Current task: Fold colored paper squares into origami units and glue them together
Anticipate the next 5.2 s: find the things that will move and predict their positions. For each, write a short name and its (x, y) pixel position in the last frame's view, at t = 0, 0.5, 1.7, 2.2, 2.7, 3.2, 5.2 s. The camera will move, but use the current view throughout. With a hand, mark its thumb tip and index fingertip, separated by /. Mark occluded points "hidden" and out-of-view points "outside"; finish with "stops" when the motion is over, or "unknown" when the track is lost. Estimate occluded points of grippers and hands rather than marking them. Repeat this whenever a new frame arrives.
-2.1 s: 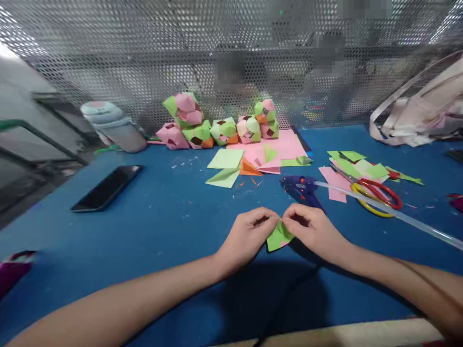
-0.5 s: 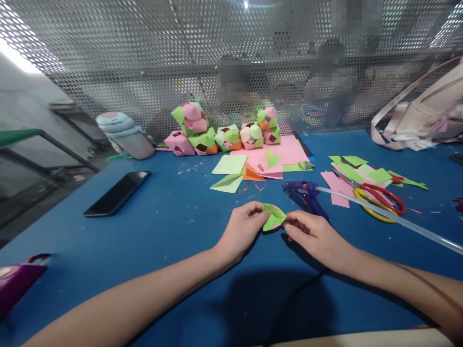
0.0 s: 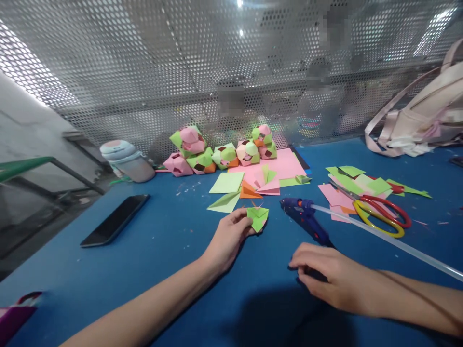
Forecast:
pink and green origami unit: (257, 218) (271, 185) (270, 170) (289, 173) (282, 174) stops
blue hot glue gun: (302, 212) (302, 212) (302, 212) (302, 212) (302, 212) (302, 211) (179, 199)
left hand: (257, 219)/(259, 215) (269, 187)/(273, 183) (267, 174)/(264, 168) (284, 179)/(286, 164) (261, 187)/(267, 177) (244, 277)/(256, 273) unknown
right hand: (304, 278)/(290, 275) (351, 211)/(350, 215) (302, 170)/(302, 172) (304, 175)/(301, 177) (326, 191)/(315, 186) (307, 226)/(317, 229) (157, 219)/(180, 222)

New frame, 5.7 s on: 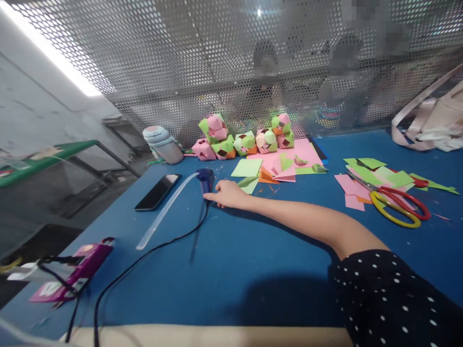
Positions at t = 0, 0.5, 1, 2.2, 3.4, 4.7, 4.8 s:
pink and green origami unit: (300, 160) (300, 160) (300, 160) (292, 203) (291, 195) (291, 191) (291, 191)
light green origami unit: (318, 168) (318, 168) (320, 168) (313, 204) (309, 196) (307, 193) (307, 193)
right hand: (203, 197)/(216, 201) (267, 212)/(266, 211) (326, 171)/(322, 166) (313, 195)/(306, 195) (318, 202)/(304, 191) stops

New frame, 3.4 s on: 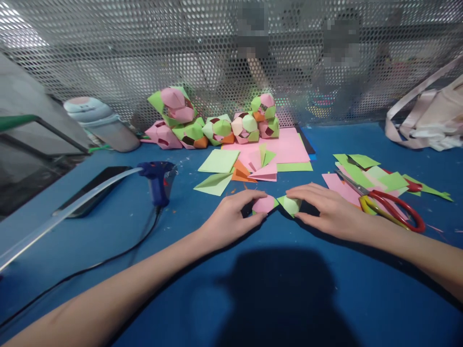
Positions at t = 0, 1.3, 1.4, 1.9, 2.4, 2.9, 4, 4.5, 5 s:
pink and green origami unit: (265, 204) (264, 200) (264, 200) (266, 201) (268, 206) (268, 206) (271, 191) (278, 177) (284, 168)
light green origami unit: (289, 204) (286, 201) (287, 201) (285, 203) (283, 207) (283, 206) (286, 193) (292, 180) (297, 172)
creased light green paper square: (214, 183) (214, 183) (214, 183) (214, 183) (214, 183) (214, 183) (214, 183) (214, 183) (227, 175)
left hand: (262, 213)/(270, 196) (263, 210)/(267, 190) (263, 210)/(268, 190) (266, 214)/(269, 193) (268, 217)/(273, 198) (268, 219)/(277, 202) (262, 206)/(267, 188) (254, 200)/(261, 195) (232, 179)/(233, 164)
right hand: (299, 212)/(284, 198) (302, 210)/(286, 198) (302, 210)/(286, 199) (299, 213)/(284, 199) (296, 216)/(281, 201) (295, 218)/(283, 204) (292, 200)/(285, 184) (296, 186)/(293, 173) (302, 176)/(299, 162)

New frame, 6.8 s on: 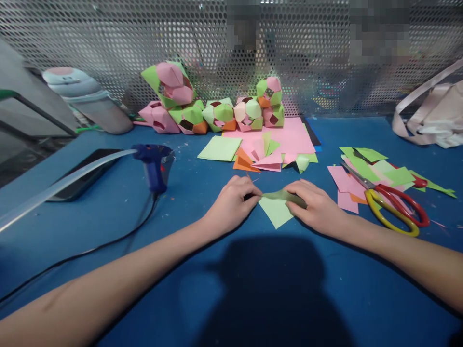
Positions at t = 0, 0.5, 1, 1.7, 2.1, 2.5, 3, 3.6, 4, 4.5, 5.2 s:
creased light green paper square: (279, 205) (273, 210) (272, 212) (272, 212) (271, 212) (273, 210) (274, 209) (274, 208) (275, 212) (283, 213) (279, 213)
left hand: (260, 195)/(264, 200) (259, 196)/(263, 200) (256, 195)/(262, 200) (256, 195)/(263, 201) (256, 195)/(263, 201) (250, 189)/(259, 194) (270, 231)/(274, 212) (278, 228)/(276, 224) (275, 228)/(271, 226) (275, 229)/(270, 227) (281, 233)/(265, 217)
right hand: (290, 201)/(283, 200) (289, 213)/(279, 215) (288, 221)/(275, 221) (289, 222)/(278, 226) (288, 223)/(278, 225) unknown

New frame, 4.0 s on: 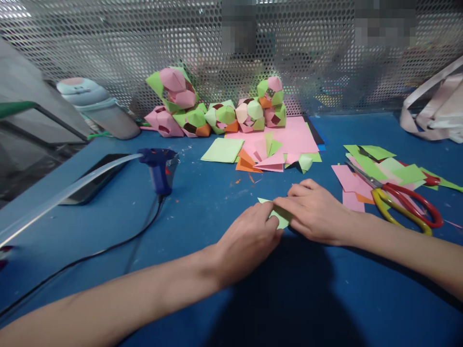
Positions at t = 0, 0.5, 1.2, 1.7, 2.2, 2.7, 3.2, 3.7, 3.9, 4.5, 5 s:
creased light green paper square: (279, 213) (287, 214) (283, 214) (282, 215) (282, 202) (287, 206) (282, 206) (282, 213) (282, 214) (283, 214) (276, 206)
left hand: (279, 230)/(274, 228) (278, 230)/(273, 229) (284, 235)/(268, 218) (286, 236)/(273, 212) (269, 204)/(269, 205) (275, 201)/(270, 194) (264, 201)/(269, 191) (261, 205)/(277, 194) (260, 205)/(278, 199) (259, 205)/(274, 197) (269, 202)/(271, 202)
right hand: (289, 214)/(280, 209) (324, 215)/(326, 218) (313, 223)/(316, 226) (297, 222)/(300, 220) (299, 193)/(298, 179) (302, 208)/(289, 168) (302, 204)/(285, 175) (302, 205)/(279, 190) (300, 206)/(277, 194) (312, 205)/(299, 202) (300, 197)/(288, 187)

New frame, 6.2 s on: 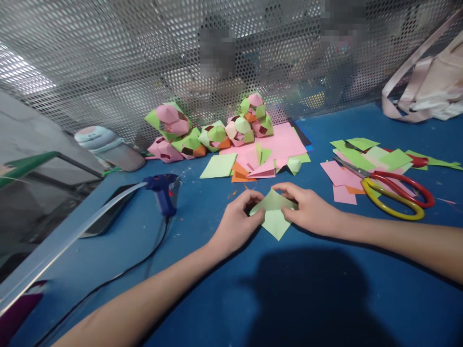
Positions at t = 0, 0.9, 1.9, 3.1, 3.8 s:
creased light green paper square: (274, 212) (279, 224) (271, 218) (270, 213) (276, 222)
left hand: (262, 211)/(266, 203) (263, 221)/(270, 221) (267, 212)/(265, 211) (264, 210)/(266, 204) (269, 213)/(273, 207)
right hand: (285, 209)/(270, 190) (290, 208)/(275, 201) (285, 204)/(275, 190) (284, 202)/(277, 185) (282, 201)/(278, 199)

